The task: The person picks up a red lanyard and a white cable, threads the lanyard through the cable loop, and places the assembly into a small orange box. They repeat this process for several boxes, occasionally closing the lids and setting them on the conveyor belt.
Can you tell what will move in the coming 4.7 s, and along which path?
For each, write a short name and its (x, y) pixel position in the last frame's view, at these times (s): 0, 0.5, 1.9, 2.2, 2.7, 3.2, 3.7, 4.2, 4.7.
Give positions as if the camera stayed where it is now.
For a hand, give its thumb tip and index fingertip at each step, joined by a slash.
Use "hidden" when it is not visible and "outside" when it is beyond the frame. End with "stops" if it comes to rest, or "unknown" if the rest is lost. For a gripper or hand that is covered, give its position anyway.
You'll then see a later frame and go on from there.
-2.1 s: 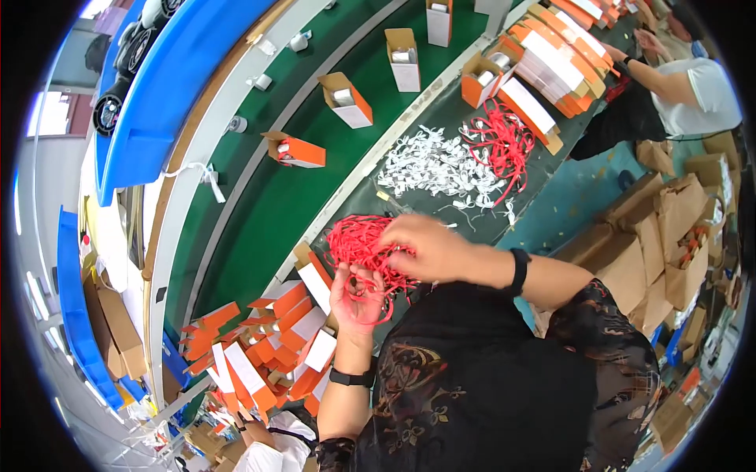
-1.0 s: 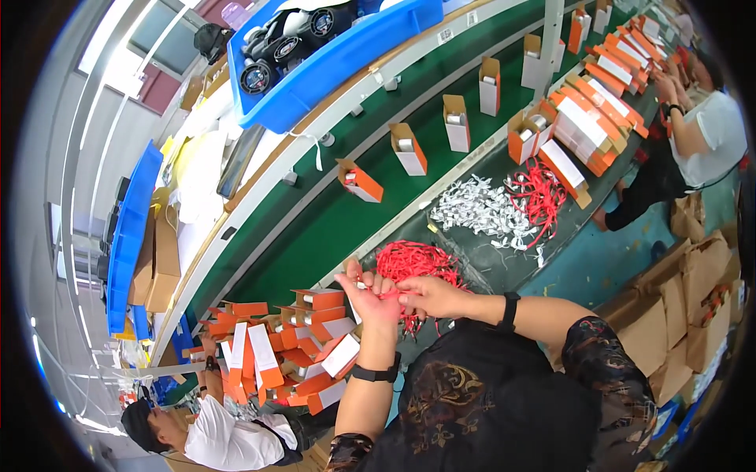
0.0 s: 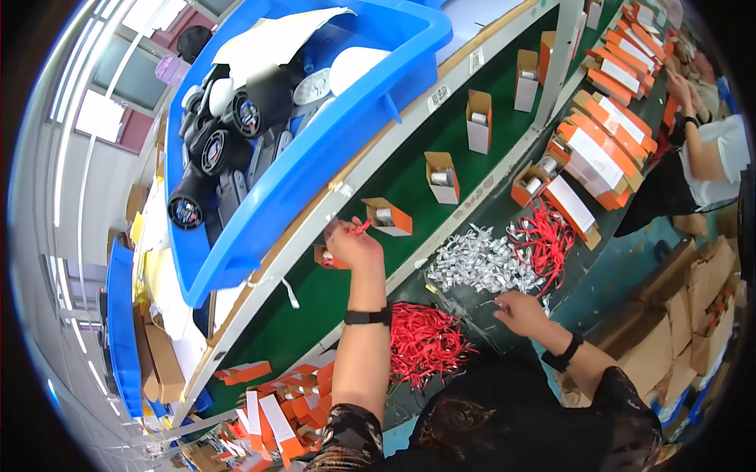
red lanyard: (358, 228) (381, 223) (367, 232) (351, 247) (356, 243) (345, 268) (331, 299) stops
red lanyard: hidden hidden hidden hidden hidden hidden (429, 323) (399, 351) outside
bundled white cable: (351, 229) (381, 219) hidden hidden hidden hidden hidden hidden hidden
left hand: (324, 219)/(342, 229) (326, 236)/(333, 221) (412, 399)/(414, 397) (415, 401)/(417, 399) (414, 407)/(416, 405) (409, 406)/(412, 404) (410, 409)/(411, 405) (416, 413)/(416, 409) (392, 426)/(366, 405)
right hand: (497, 316)/(498, 304) (491, 304)/(490, 293) (383, 215)/(384, 209) (378, 240)/(373, 227) (378, 222)/(379, 220) (365, 235)/(362, 228) (428, 324)/(428, 317) (387, 347)/(395, 348) outside

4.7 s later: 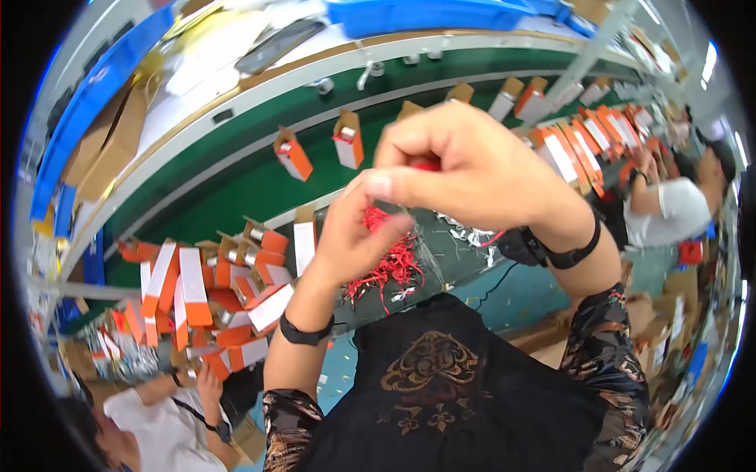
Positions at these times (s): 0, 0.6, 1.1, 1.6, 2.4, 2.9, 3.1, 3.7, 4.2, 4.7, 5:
red lanyard: (425, 165) (423, 202) (421, 236) (424, 203) (421, 259) (406, 269) (383, 266) (388, 244) (398, 244) (405, 232) (436, 221)
bundled white cable: hidden hidden hidden hidden hidden hidden (442, 207) (454, 213) (462, 206) (463, 212) (458, 214)
left hand: (404, 219)/(395, 176) (374, 111)/(412, 136) (452, 190)/(433, 218) (428, 211)/(417, 187) (456, 288)/(440, 254) (409, 272)/(411, 279) (390, 269)/(382, 270) (394, 243)/(395, 244) (410, 242)/(407, 236) (417, 230)/(415, 225) (450, 224)/(449, 221)
right hand: (380, 181)/(397, 191) (421, 215)/(377, 221) (417, 211)/(395, 240) (444, 210)/(445, 231) (425, 255)/(432, 254) (435, 225)/(436, 225) (441, 221)/(442, 214) (455, 220)/(453, 216) (459, 206)/(457, 205) (461, 211)/(459, 206) (463, 214)/(458, 202)

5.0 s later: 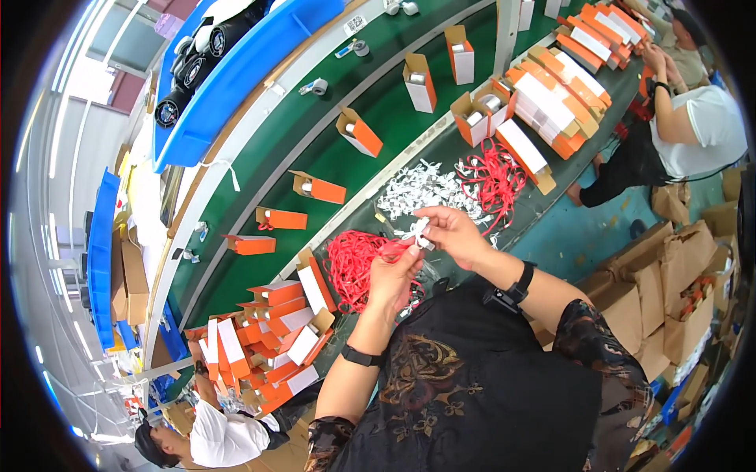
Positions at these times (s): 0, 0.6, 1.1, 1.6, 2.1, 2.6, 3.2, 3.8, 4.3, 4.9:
red lanyard: (392, 251) (367, 253) (272, 197) (277, 231) (300, 236) (298, 218) (308, 219) (282, 219) stops
red lanyard: hidden hidden hidden hidden hidden hidden hidden hidden (374, 241) (339, 233)
bundled white cable: (417, 232) (386, 234) (277, 169) (268, 204) (294, 211) (288, 207) hidden hidden hidden hidden
bundled white cable: hidden hidden hidden hidden hidden hidden hidden (431, 212) (456, 205) (463, 230)
left hand: (412, 247)/(412, 241) (385, 245)/(382, 238) (277, 180)/(275, 175) (270, 214)/(269, 210) (296, 216)/(294, 214) (291, 203)/(289, 204) (292, 212)/(292, 206) (334, 268)/(331, 264) (392, 247)/(384, 241) (323, 250)/(324, 247)
right hand: (423, 231)/(415, 219) (456, 218)/(457, 199) (465, 253)/(464, 241) (463, 241)/(460, 230) (469, 245)/(469, 233) (465, 246)/(465, 233) (470, 253)/(471, 243) (432, 220)/(436, 215) (455, 206)/(451, 200) (467, 236)/(462, 225)

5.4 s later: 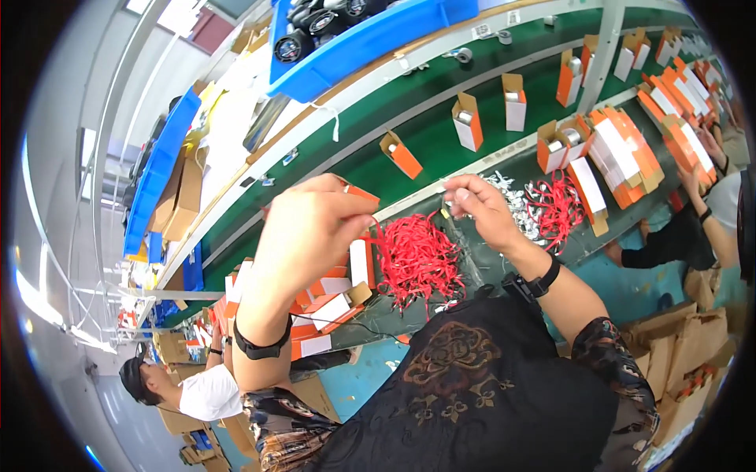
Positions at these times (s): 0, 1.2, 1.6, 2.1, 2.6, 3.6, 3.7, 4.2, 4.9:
red lanyard: (373, 230) (372, 243) (458, 241) (429, 213) (384, 187) (370, 176) (368, 175) (360, 173) (350, 182)
bundled white cable: (450, 196) (433, 252) (445, 261) (422, 198) (369, 176) (363, 173) (363, 173) hidden hidden
left hand: (365, 223)/(369, 207) (348, 212)/(347, 202) (432, 239)/(435, 234) (421, 221)/(413, 191) (383, 199)/(393, 198) (369, 168)/(370, 164) (359, 169)/(360, 162) (326, 143)/(334, 135) (338, 191)/(336, 193)
right hand: (455, 196)/(446, 188) (433, 267)/(435, 260) (444, 263)/(443, 245) (409, 204)/(407, 199) (363, 178)/(361, 177) (360, 165)/(357, 162) (358, 163)/(354, 160) (427, 213)/(429, 209) (465, 243)/(466, 238)

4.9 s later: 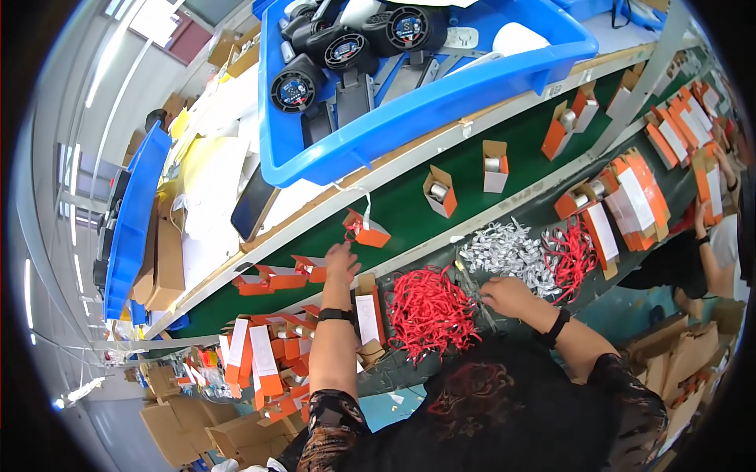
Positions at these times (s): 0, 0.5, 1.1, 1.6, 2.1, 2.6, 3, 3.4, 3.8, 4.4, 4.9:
red lanyard: (352, 230) (352, 220) (330, 249) stops
red lanyard: hidden hidden hidden (431, 341) (461, 321) (413, 377) (377, 437) (460, 390) (496, 392) (432, 384) (451, 383)
bundled white cable: hidden hidden (507, 272) (512, 270) (549, 261) (536, 278) (519, 298) (490, 347) (496, 340) (503, 332) (525, 331)
left hand: (339, 241)/(336, 241) (363, 237)/(353, 231) (388, 300)/(384, 294) (442, 340)/(433, 334) (464, 313)/(462, 313) (400, 345)/(400, 347) (320, 453)/(332, 443) (380, 420)/(390, 406) (506, 337)/(510, 318) (410, 344)/(422, 343) (430, 341)/(446, 349)
right hand: (485, 302)/(485, 296) (509, 315)/(508, 308) (509, 283)/(508, 279) (518, 275)/(515, 270) (549, 270)/(549, 265) (532, 279)/(529, 270) (507, 301)/(503, 287) (458, 362)/(450, 349) (488, 326)/(484, 321) (485, 310)/(483, 304) (502, 334)/(500, 326)

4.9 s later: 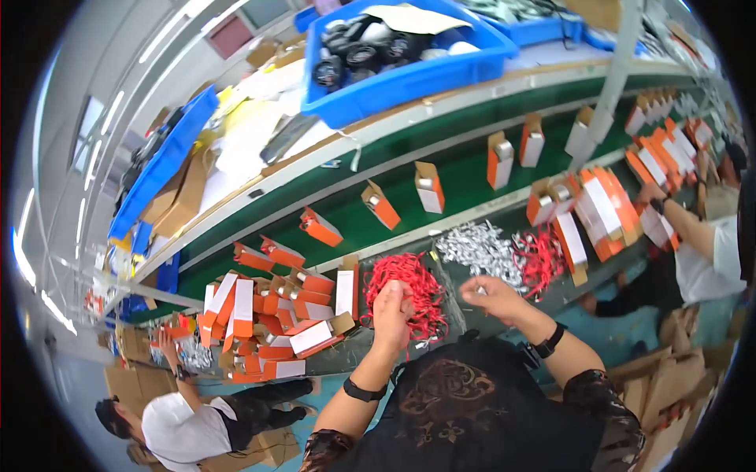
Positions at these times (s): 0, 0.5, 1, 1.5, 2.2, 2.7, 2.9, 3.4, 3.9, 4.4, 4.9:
red lanyard: (402, 295) (383, 307) (316, 219) (345, 203) (338, 209) stops
red lanyard: hidden hidden hidden hidden hidden hidden hidden hidden hidden (407, 305) (394, 275)
bundled white cable: (481, 290) (410, 299) (339, 207) (356, 204) (348, 208) (343, 211) (339, 215) (339, 215) (339, 215) hidden hidden
bundled white cable: hidden hidden hidden hidden hidden hidden hidden hidden (480, 279) (491, 281) (519, 310)
left hand: (393, 280)/(407, 293) (356, 283)/(377, 305) (366, 282)/(366, 281) (383, 240)/(371, 240) (378, 216)/(357, 209) (367, 223)/(352, 212) (363, 226)/(345, 215) (354, 231)/(338, 220) (364, 323)/(363, 321) (415, 309)/(407, 302) (397, 282)/(396, 279)
right hand: (462, 298)/(461, 294) (401, 314)/(398, 306) (348, 216)/(353, 216) (375, 194)/(377, 192) (371, 210)/(370, 205) (371, 227)/(368, 224) (411, 240)/(411, 239) (509, 298)/(512, 298) (478, 284)/(483, 282) (497, 280)/(491, 275) (522, 315)/(516, 306)

